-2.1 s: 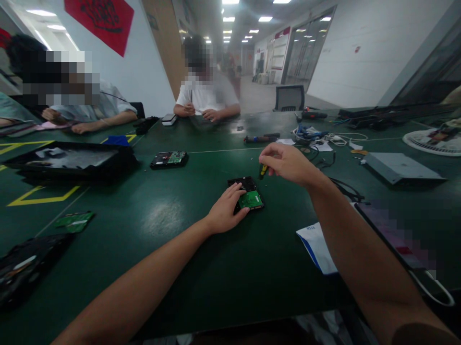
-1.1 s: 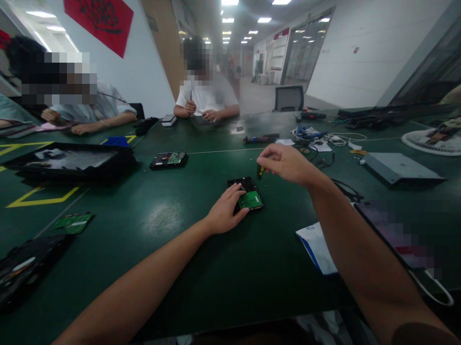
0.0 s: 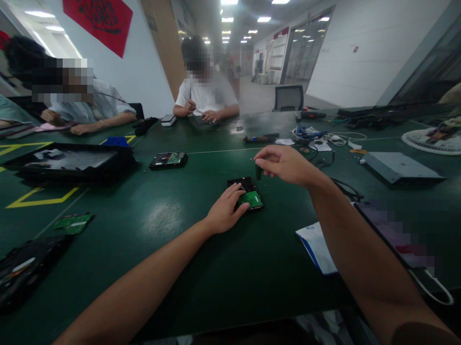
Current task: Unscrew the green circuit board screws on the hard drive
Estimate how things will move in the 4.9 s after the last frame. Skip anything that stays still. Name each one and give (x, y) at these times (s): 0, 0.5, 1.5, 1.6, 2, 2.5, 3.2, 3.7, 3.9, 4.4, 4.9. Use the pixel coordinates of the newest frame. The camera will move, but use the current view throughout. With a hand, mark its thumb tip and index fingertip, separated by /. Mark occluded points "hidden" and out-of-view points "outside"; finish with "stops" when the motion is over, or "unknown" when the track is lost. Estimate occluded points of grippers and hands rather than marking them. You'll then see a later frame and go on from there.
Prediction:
black and yellow screwdriver: (259, 172) (258, 172) (259, 169) (258, 169) (257, 162) (262, 166) (266, 167) (279, 166) (286, 169) (271, 185) (269, 186)
right hand: (256, 164)/(255, 162) (255, 163)/(255, 163) (256, 160)/(259, 157) (255, 158)/(257, 155) (249, 159)/(251, 153) (261, 171)/(262, 152) (264, 175)/(272, 152) (270, 171)/(282, 148) (278, 167)/(283, 159) (268, 185)/(268, 183) (265, 186)/(266, 185)

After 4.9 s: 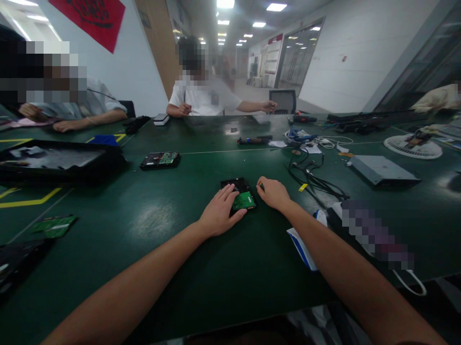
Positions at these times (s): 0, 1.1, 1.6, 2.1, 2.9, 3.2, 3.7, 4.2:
black hard drive with green circuit board: (238, 195) (238, 196) (240, 200) (245, 207) (241, 212) (241, 212) (241, 212) (234, 206)
black and yellow screwdriver: (261, 187) (264, 187) (263, 187) (264, 188) (261, 194) (259, 196) (263, 193) (269, 179)
left hand: (246, 211)/(241, 192) (224, 187)/(225, 179) (226, 186)/(223, 183) (244, 218)/(242, 187) (247, 229)/(244, 192) (247, 229)/(244, 193) (247, 229)/(244, 193) (242, 199)/(228, 191)
right hand: (258, 186)/(259, 185) (260, 186)/(261, 186) (260, 186)/(261, 186) (260, 186)/(261, 187) (253, 195)/(253, 196) (253, 197)/(252, 198) (256, 192)/(255, 193) (263, 176)/(261, 165)

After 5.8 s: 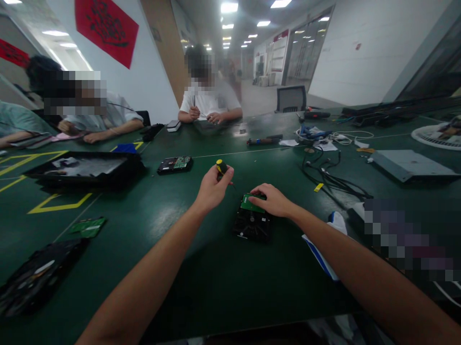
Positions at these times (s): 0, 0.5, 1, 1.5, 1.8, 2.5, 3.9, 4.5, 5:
black and yellow screwdriver: (222, 172) (221, 170) (224, 172) (229, 192) (232, 195) (235, 164) (238, 172) stops
left hand: (233, 169)/(232, 169) (233, 169)/(232, 168) (237, 173)/(235, 170) (238, 182)/(237, 190) (242, 186)/(240, 194) (244, 170)/(239, 147) (246, 178)/(245, 156) stops

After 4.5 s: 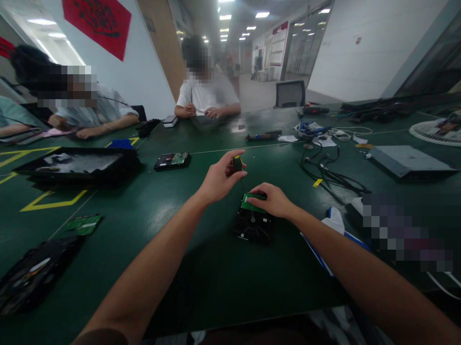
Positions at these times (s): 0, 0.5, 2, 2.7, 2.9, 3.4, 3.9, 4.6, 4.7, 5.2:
left hand: (245, 174)/(245, 152) (245, 175)/(245, 152) (246, 176)/(246, 155) (246, 177)/(249, 158) (247, 177)/(249, 158) (249, 177)/(249, 157) (247, 176)/(247, 156) (248, 176)/(246, 156) (248, 176)/(247, 155) (248, 167)/(250, 161)

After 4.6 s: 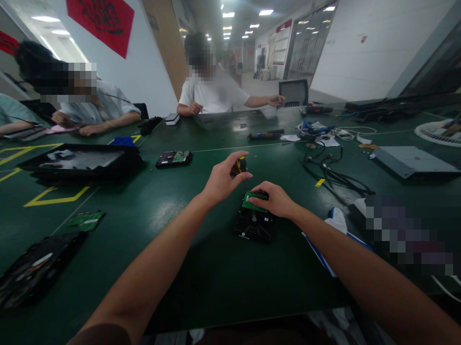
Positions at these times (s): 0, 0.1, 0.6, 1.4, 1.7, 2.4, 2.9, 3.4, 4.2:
left hand: (250, 175)/(248, 154) (250, 175)/(250, 154) (250, 166)/(252, 159) (248, 159)/(247, 161) (244, 159)/(248, 163) (247, 159)/(249, 161) (243, 160)/(249, 162) (246, 158)/(249, 165) (244, 161)/(248, 163)

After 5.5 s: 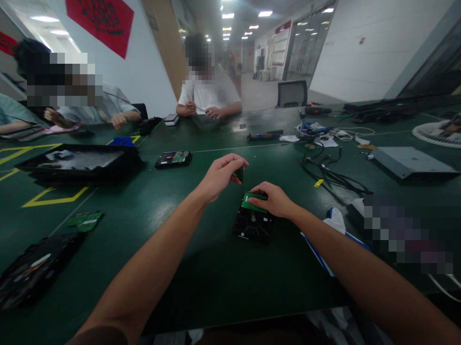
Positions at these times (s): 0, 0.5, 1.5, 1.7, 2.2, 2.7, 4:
black hard drive with green circuit board: (254, 216) (254, 216) (254, 215) (255, 216) (254, 216) (254, 216) (251, 205)
black and yellow screwdriver: (239, 174) (239, 175) (240, 174) (240, 176) (240, 176) (241, 175) (239, 165)
right hand: (250, 200)/(250, 194) (250, 200)/(250, 194) (250, 200)/(250, 194) (250, 200)/(250, 194) (250, 200)/(251, 194) (249, 200)/(250, 194) (247, 190)/(248, 185)

